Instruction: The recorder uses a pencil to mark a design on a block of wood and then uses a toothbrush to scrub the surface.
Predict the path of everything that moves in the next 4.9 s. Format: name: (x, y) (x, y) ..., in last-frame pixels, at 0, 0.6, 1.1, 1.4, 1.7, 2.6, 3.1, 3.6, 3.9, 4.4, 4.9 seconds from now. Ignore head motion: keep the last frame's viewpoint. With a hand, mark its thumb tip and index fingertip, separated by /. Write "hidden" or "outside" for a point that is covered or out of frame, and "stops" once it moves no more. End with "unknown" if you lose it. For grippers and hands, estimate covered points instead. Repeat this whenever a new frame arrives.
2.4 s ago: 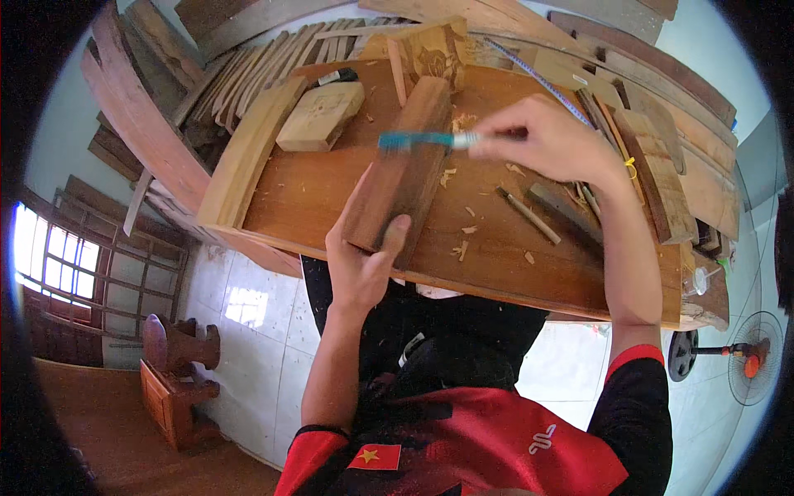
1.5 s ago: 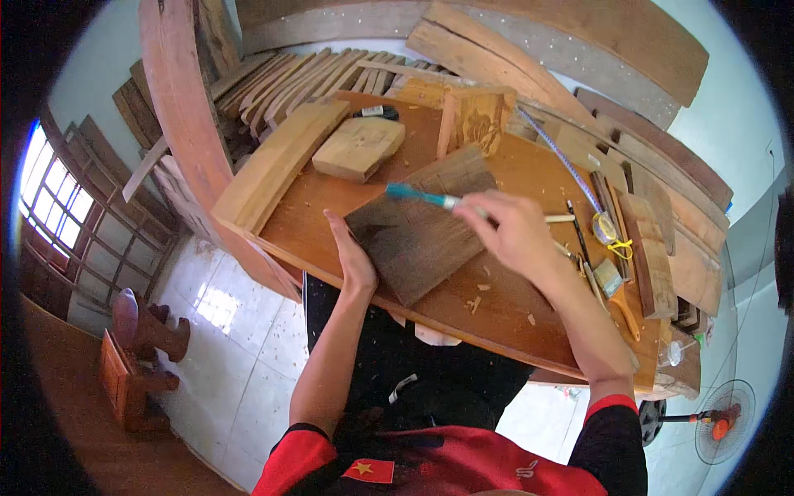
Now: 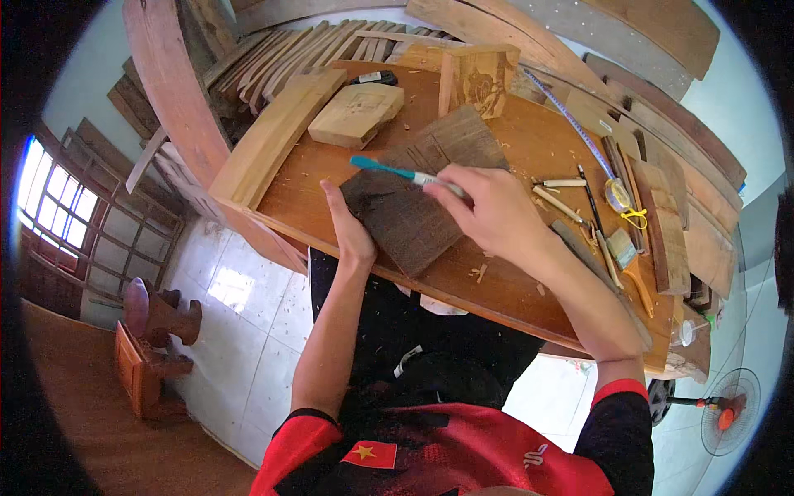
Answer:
dark carved wooden block: (422, 192) (427, 190) (427, 187) (423, 189) (424, 189) (421, 187) (425, 188) (425, 186) (423, 187) (404, 185) (424, 187)
teal and white toothbrush: (419, 179) (420, 205) (447, 194) (447, 218) (452, 227) (441, 207) (502, 138) (516, 142) (509, 156) (498, 162) (469, 207)
left hand: (317, 180)/(366, 167) (327, 183)/(365, 176) (350, 178)/(360, 180) (362, 181)/(369, 181) (361, 181)/(367, 182) (356, 180)/(367, 180) (344, 179)/(360, 177) (339, 177)/(360, 171) (345, 177)/(363, 175) (324, 176)/(345, 168) (347, 176)/(363, 176)
right hand: (425, 200)/(438, 200) (441, 208)/(448, 203) (461, 208)/(468, 211) (463, 218)/(467, 219) (467, 208)/(469, 207) (458, 221)/(469, 223) (481, 165)/(496, 181) (502, 163)/(515, 172) (493, 181)/(511, 187) (501, 198)/(511, 204) (489, 217)/(504, 222)

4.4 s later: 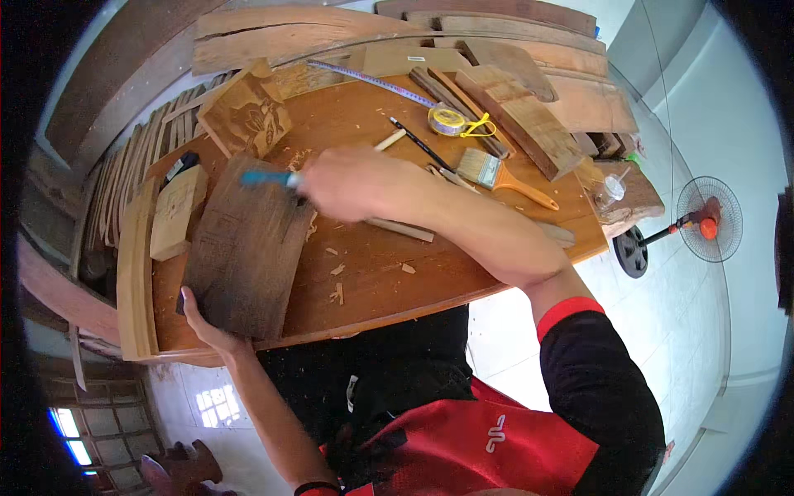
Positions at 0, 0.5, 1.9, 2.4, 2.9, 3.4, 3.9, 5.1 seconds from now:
teal and white toothbrush: (293, 181) (293, 240) (264, 220) (272, 232) (302, 268) (312, 283) (325, 271) (275, 182)
left hand: (177, 293)/(194, 269) (191, 282)/(207, 268) (199, 277)/(212, 271) (188, 280)/(205, 263) stops
right hand: (315, 212)/(331, 207) (313, 238)/(333, 230) (285, 257)/(307, 242) (281, 242)/(308, 230) (304, 267)/(319, 252) (318, 275)/(329, 259) (325, 252)/(338, 241) (287, 182)/(315, 174)

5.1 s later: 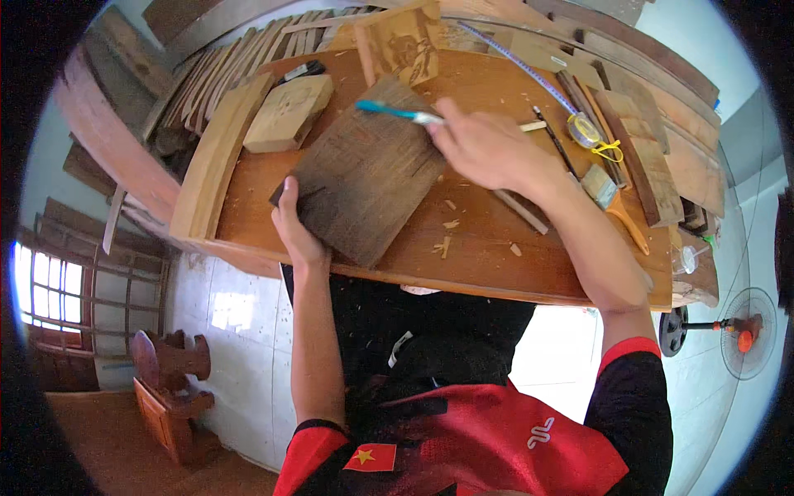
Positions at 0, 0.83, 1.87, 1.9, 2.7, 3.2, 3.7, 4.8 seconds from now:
dark carved wooden block: (367, 171) (380, 172) (374, 169) (375, 172) (375, 174) (373, 176) (376, 186) (372, 197)
teal and white toothbrush: (422, 118) (448, 140) (449, 145) (442, 165) (446, 161) (441, 169) (428, 197) (438, 171)
left hand: (286, 178)/(313, 165) (300, 181)/(308, 179) (303, 172)/(324, 178) (303, 173)/(325, 179) (307, 171)/(328, 174) (305, 171)/(327, 176) (295, 166)/(314, 159) (290, 165)/(314, 150)
right hand: (438, 122)/(460, 127) (469, 159)/(470, 142) (464, 178)/(457, 166) (460, 190)/(453, 178) (462, 191)/(453, 182) (461, 191)/(449, 180) stops

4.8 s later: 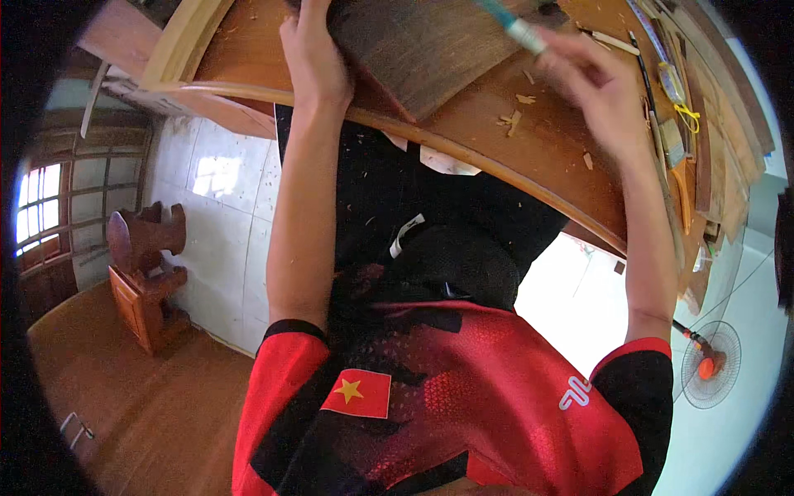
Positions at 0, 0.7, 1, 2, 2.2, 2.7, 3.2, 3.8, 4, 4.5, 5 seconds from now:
dark carved wooden block: (422, 35) (417, 40) (410, 46) (433, 15) (434, 10) (443, 2) (444, 2) (449, 1) outside stops
teal and white toothbrush: (521, 32) (534, 23) (518, 41) (533, 17) (496, 61) (489, 78) (489, 81) (520, 38) (487, 68) (517, 39) (516, 42)
left hand: outside outside outside outside outside outside outside/(365, 0) outside outside outside/(370, 11) outside
right hand: (538, 68)/(525, 46) (540, 63)/(524, 39) (529, 71)/(516, 49) (533, 72)/(518, 54) (532, 78)/(516, 56) (527, 82)/(514, 64) (521, 83)/(506, 65) (538, 67)/(525, 50) (526, 79)/(511, 62) (530, 76)/(515, 56) (538, 65)/(527, 45)

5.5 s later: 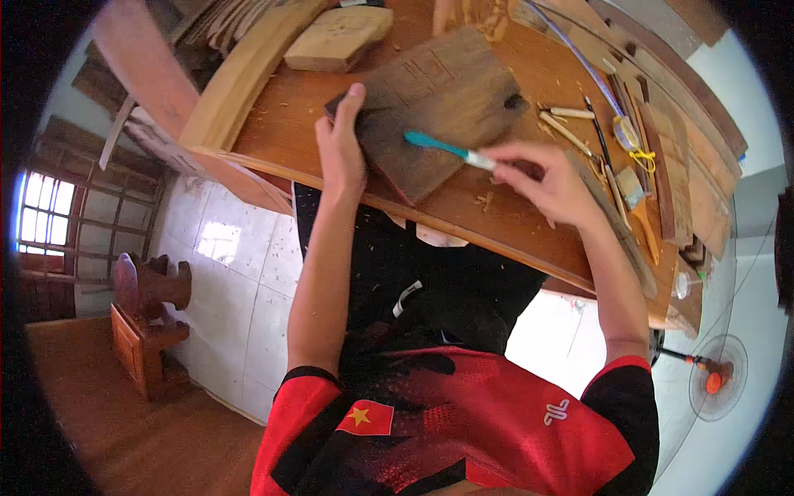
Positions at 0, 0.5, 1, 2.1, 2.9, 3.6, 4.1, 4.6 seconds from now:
teal and white toothbrush: (476, 159) (458, 173) (461, 162) (460, 163) (469, 159) (473, 170) (473, 174) (494, 124)
right hand: (502, 161)/(490, 146) (489, 170)/(475, 154) (492, 166)/(476, 146) (494, 161)/(481, 143) (498, 165)/(484, 148) (498, 178)/(482, 164) (498, 189)/(485, 174) (522, 133)/(516, 121)

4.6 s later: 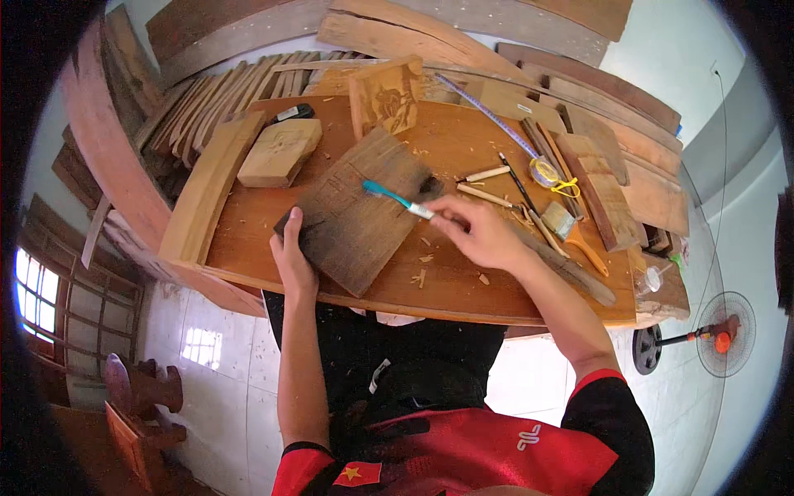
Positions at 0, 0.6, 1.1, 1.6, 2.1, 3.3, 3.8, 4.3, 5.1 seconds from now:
teal and white toothbrush: (417, 210) (418, 192) (389, 231) (405, 214) (446, 162) (400, 197) (395, 201) (392, 212) (393, 260)
left hand: (292, 209)/(297, 211) (292, 211)/(297, 216) (296, 226)/(311, 210) (299, 254)/(311, 210) (321, 231)/(311, 205) (304, 233)/(302, 208) (263, 227)/(303, 203) (261, 226)/(302, 199) (260, 223)/(292, 200)
right hand: (442, 211)/(435, 201) (436, 217)/(423, 189) (426, 228)/(413, 208) (432, 225)/(423, 197) (453, 196)/(450, 184) (420, 227)/(418, 213) (409, 238)/(404, 220) (412, 244)/(407, 226) (425, 250)/(420, 238)

